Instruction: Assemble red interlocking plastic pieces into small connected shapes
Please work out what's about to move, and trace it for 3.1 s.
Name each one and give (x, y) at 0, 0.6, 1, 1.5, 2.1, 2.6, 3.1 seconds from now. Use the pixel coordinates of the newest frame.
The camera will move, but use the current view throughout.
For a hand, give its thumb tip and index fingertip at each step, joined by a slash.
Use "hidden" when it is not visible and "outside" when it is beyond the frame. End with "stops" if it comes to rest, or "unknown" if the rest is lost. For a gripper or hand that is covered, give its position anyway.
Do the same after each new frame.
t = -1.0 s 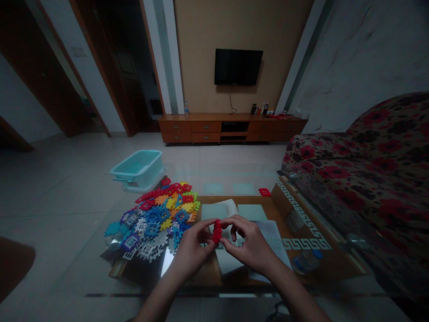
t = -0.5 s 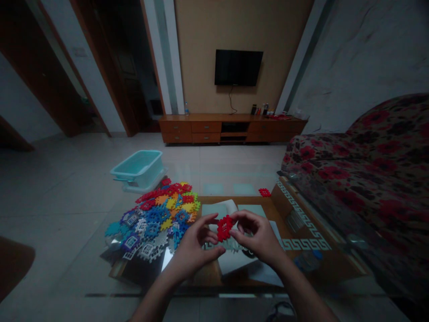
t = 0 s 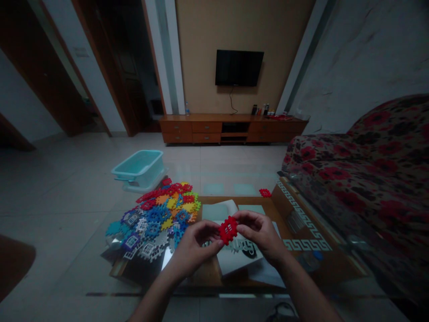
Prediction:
red interlocking plastic piece: (228, 230) (227, 238) (220, 229) stops
left hand: (225, 244)/(223, 231) (228, 254)/(228, 246) (222, 240)/(222, 242) (223, 244)/(221, 243) (223, 247)/(221, 245) (224, 250)/(222, 248) (223, 246)/(222, 244)
right hand: (236, 227)/(233, 219) (230, 229)/(228, 225) (228, 227)/(227, 213) (226, 242)/(219, 219) stops

